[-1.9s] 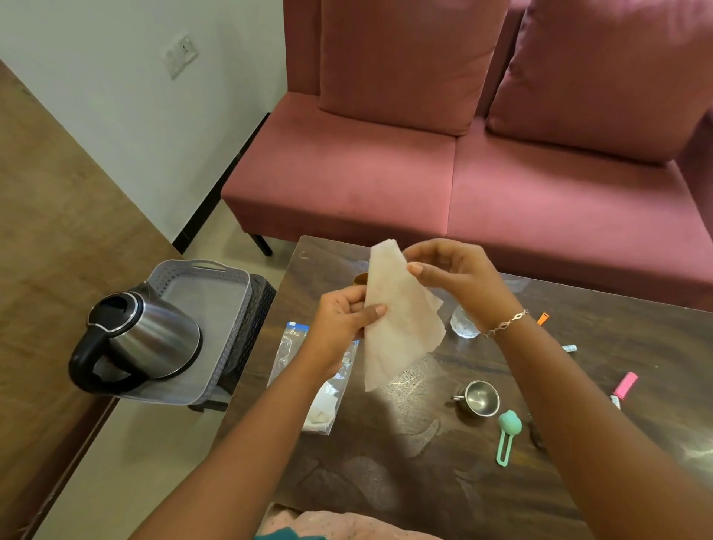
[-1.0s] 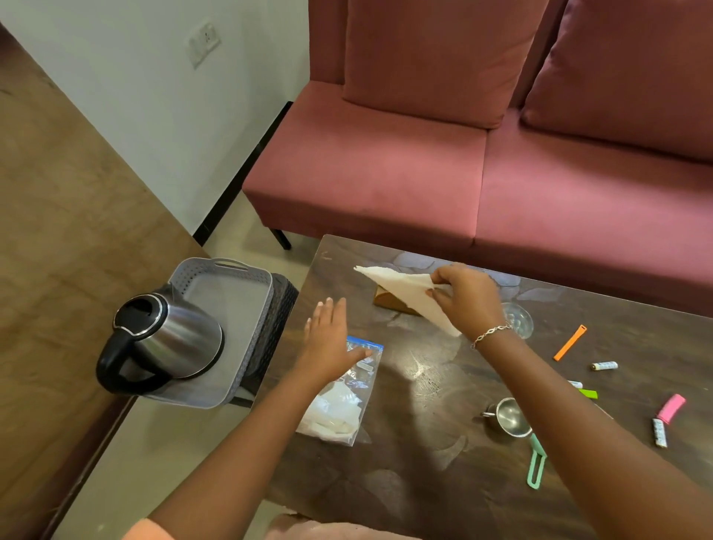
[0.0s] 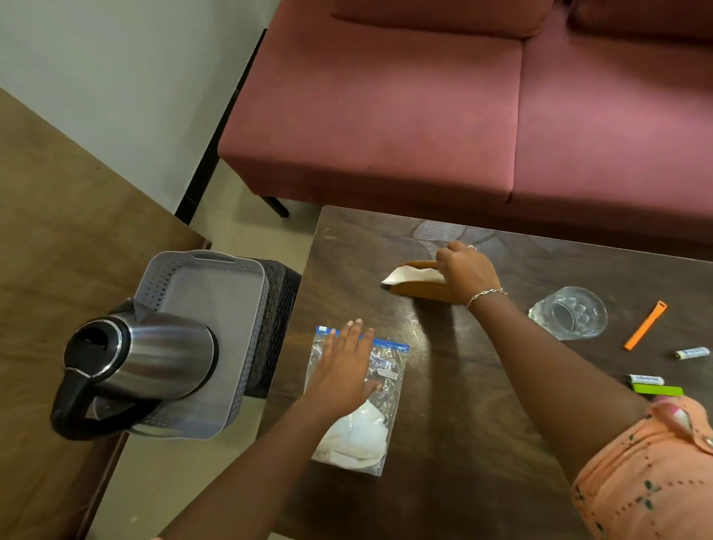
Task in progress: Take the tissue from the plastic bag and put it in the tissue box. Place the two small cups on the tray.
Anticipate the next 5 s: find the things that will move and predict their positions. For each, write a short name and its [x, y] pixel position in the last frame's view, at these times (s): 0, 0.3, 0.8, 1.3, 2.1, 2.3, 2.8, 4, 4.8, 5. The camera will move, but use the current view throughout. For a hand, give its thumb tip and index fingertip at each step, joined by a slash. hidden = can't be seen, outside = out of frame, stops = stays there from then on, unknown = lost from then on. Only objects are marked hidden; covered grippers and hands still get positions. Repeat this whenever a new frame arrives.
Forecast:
white paper tissue: [414, 275] [423, 276] [435, 272] stops
small steel cup: [582, 441] [582, 441] [582, 441] [582, 441] [578, 433] [579, 440] [491, 388] [151, 261] [170, 275] [170, 275]
small steel cup: hidden hidden outside outside [699, 482] outside [622, 432] [208, 271] [203, 278] [203, 278]
left hand: [381, 370]/[372, 317] [400, 367]/[387, 311] [480, 419]/[469, 354] [564, 454]/[552, 400] [539, 430]/[552, 447] [533, 435]/[555, 455] [459, 407]/[477, 419] [141, 286]/[143, 286] [139, 299]/[151, 299] [87, 273]/[101, 265]
right hand: [440, 265]/[443, 261] [472, 281]/[475, 271] [577, 405]/[587, 385] outside [651, 449]/[657, 442] [666, 469]/[675, 471] [572, 440]/[581, 443] [196, 298]/[193, 295] [195, 300]/[194, 298] [224, 296]/[224, 289]

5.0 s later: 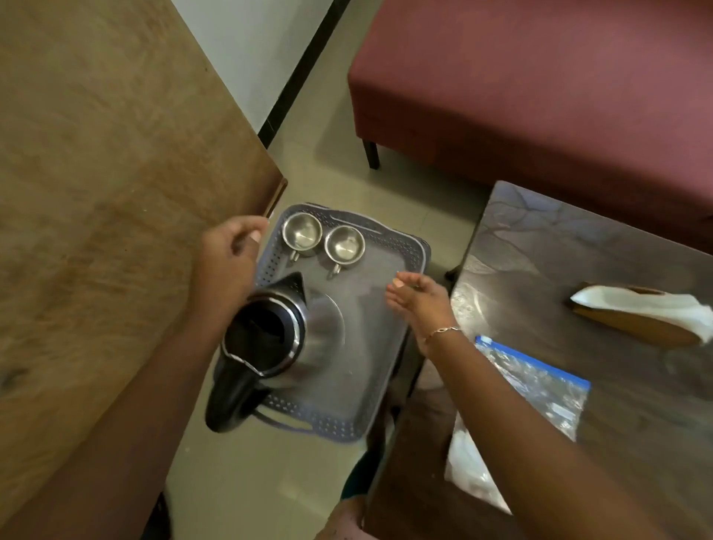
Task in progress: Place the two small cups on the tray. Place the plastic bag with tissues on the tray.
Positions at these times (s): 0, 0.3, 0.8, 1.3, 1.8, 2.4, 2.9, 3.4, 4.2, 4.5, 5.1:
clear zip bag with tissues: [524, 414] [513, 432] [497, 416] [497, 416] [643, 422] hidden hidden hidden hidden hidden hidden
left hand: [255, 232]/[268, 221] [448, 406]/[449, 373] outside/[507, 459] [526, 531]/[499, 449] [566, 434]/[518, 379] unknown
right hand: [391, 283]/[397, 277] [547, 382]/[555, 373] [551, 463]/[562, 462] [559, 453]/[565, 461] outside unknown

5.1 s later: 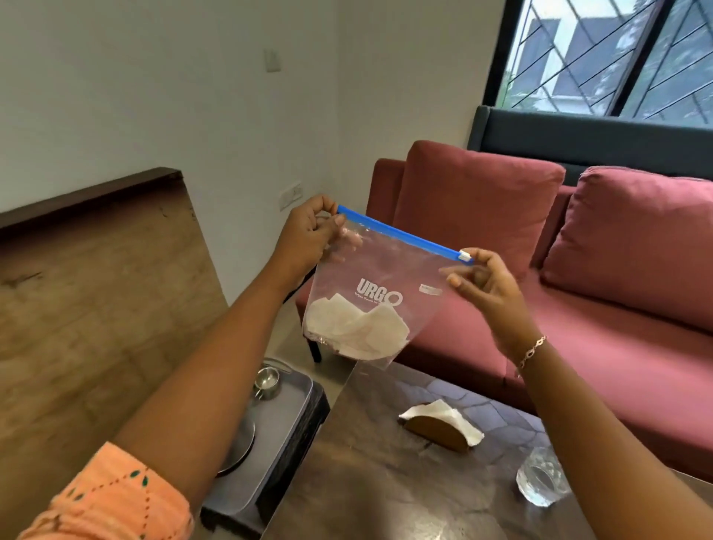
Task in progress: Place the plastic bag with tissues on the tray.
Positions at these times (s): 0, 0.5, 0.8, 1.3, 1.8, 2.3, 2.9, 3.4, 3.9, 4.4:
clear zip bag with tissues: [381, 292] [284, 298] [244, 306] [220, 312] [216, 307] [217, 333] [216, 344] [226, 352] [227, 358] [228, 349]
left hand: [339, 216]/[338, 222] [253, 246]/[252, 253] [219, 283]/[219, 285] [209, 306]/[207, 306] [203, 310]/[203, 310] [201, 338]/[201, 338] [201, 368]/[208, 366] [206, 375]/[206, 374] [235, 376]/[240, 378] [237, 356]/[237, 344]
right hand: [438, 285]/[449, 267] [339, 314]/[344, 311] [302, 326]/[304, 324] [271, 341]/[277, 338] [264, 347]/[270, 345] [256, 371]/[257, 372] [257, 383]/[258, 389] [258, 388]/[258, 391] [248, 399]/[246, 375] [260, 391]/[260, 366]

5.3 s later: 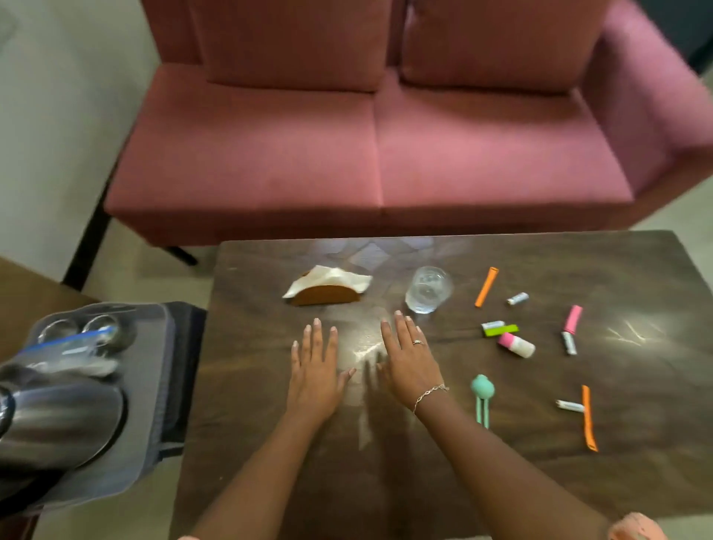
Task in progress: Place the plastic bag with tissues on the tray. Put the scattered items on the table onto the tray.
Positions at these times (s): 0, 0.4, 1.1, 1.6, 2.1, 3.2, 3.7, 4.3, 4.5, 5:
long orange bag clip: [486, 286] [486, 286] [486, 286] [486, 286] [489, 286] [415, 359] [212, 410] [63, 503] [55, 507] [87, 475]
long orange bag clip: [588, 418] [588, 418] [588, 418] [588, 418] [581, 417] [533, 389] [296, 367] [95, 432] [104, 444] [5, 471]
left hand: [354, 358]/[332, 319] [466, 363]/[448, 321] [482, 349]/[479, 339] [498, 323]/[501, 319] [501, 314]/[493, 311] [413, 378]/[416, 378] [206, 440]/[202, 443] outside outside [102, 501]/[90, 502]
right hand: [383, 382]/[388, 339] [489, 374]/[504, 335] [583, 417]/[578, 407] [580, 422]/[573, 408] [597, 421]/[596, 413] [537, 370]/[543, 373] [295, 350]/[296, 340] [126, 408]/[114, 409] [138, 414]/[137, 412] [86, 459]/[74, 459]

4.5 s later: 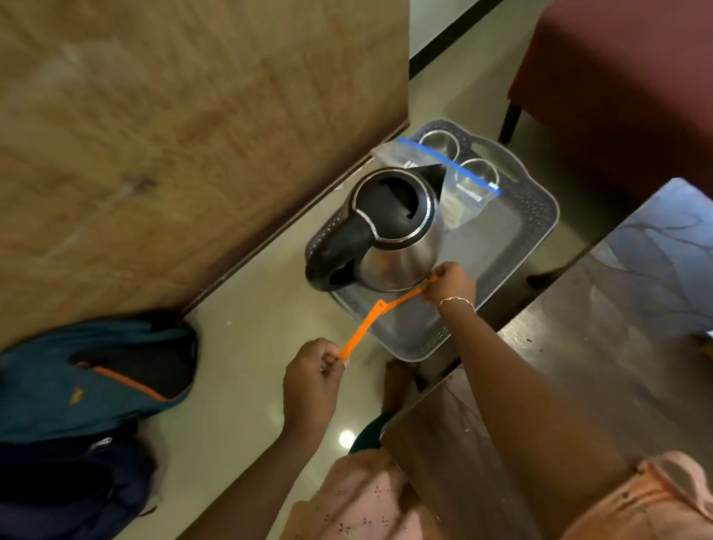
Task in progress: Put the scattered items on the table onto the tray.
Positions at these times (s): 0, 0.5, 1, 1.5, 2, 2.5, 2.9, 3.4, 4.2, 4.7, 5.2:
long orange bag clip: [362, 330] [405, 334] [409, 308] [411, 310] [423, 303] [427, 301] [426, 301] [425, 303] [428, 312] stops
long orange bag clip: [405, 297] [405, 303] [405, 303] [405, 293] [421, 286] [427, 289] [427, 293] [426, 288] [423, 307] stops
left hand: [344, 359]/[341, 360] [397, 367]/[398, 366] [371, 318]/[369, 300] [381, 309]/[387, 303] [386, 314]/[388, 312] [396, 316]/[399, 319] [399, 314]/[405, 302] [400, 322]/[403, 302] [460, 323]/[452, 299] [703, 537]/outside outside
right hand: [432, 289]/[429, 284] [423, 327]/[415, 317] [429, 299]/[420, 299] [441, 295]/[425, 290] [455, 282]/[437, 272] [456, 277]/[439, 268] [451, 280]/[435, 274] [450, 278]/[440, 274] [520, 303]/[518, 270] outside outside

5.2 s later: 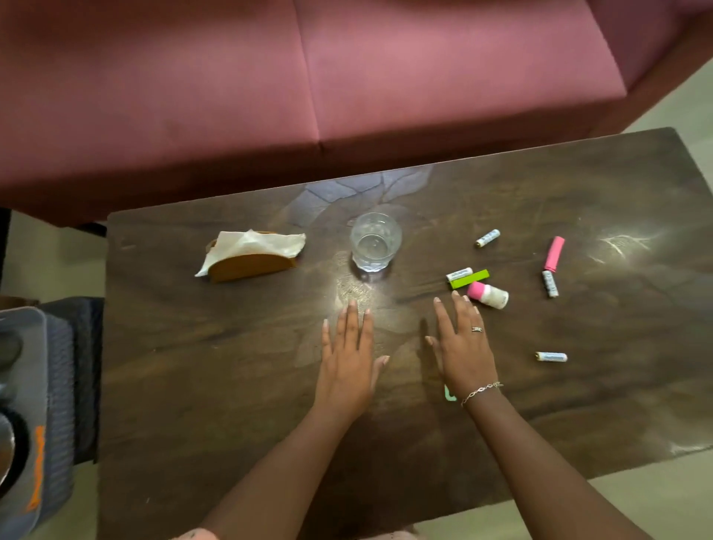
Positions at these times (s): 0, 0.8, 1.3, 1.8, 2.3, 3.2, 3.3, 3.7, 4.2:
short green bag clip: [469, 279] [469, 279] [487, 266] [315, 334] [17, 424] [1, 415] outside [5, 416] outside
short pink bag clip: [554, 253] [555, 254] [559, 253] [413, 322] [169, 387] [69, 423] [71, 421] [69, 418] [46, 414]
left hand: [387, 354]/[366, 315] [484, 266]/[473, 257] [492, 261]/[478, 260] [314, 328]/[300, 331] [29, 397]/outside [31, 389]/[41, 377] [33, 391]/[48, 378] [38, 458]/[50, 428] [4, 411]/[12, 421]
right hand: [438, 339]/[446, 300] [554, 255]/[563, 260] [555, 256]/[561, 256] [396, 329]/[409, 314] [162, 395]/[169, 361] [58, 425]/[64, 387] [61, 424]/[67, 386] [57, 422]/[65, 383] [38, 415]/[44, 386]

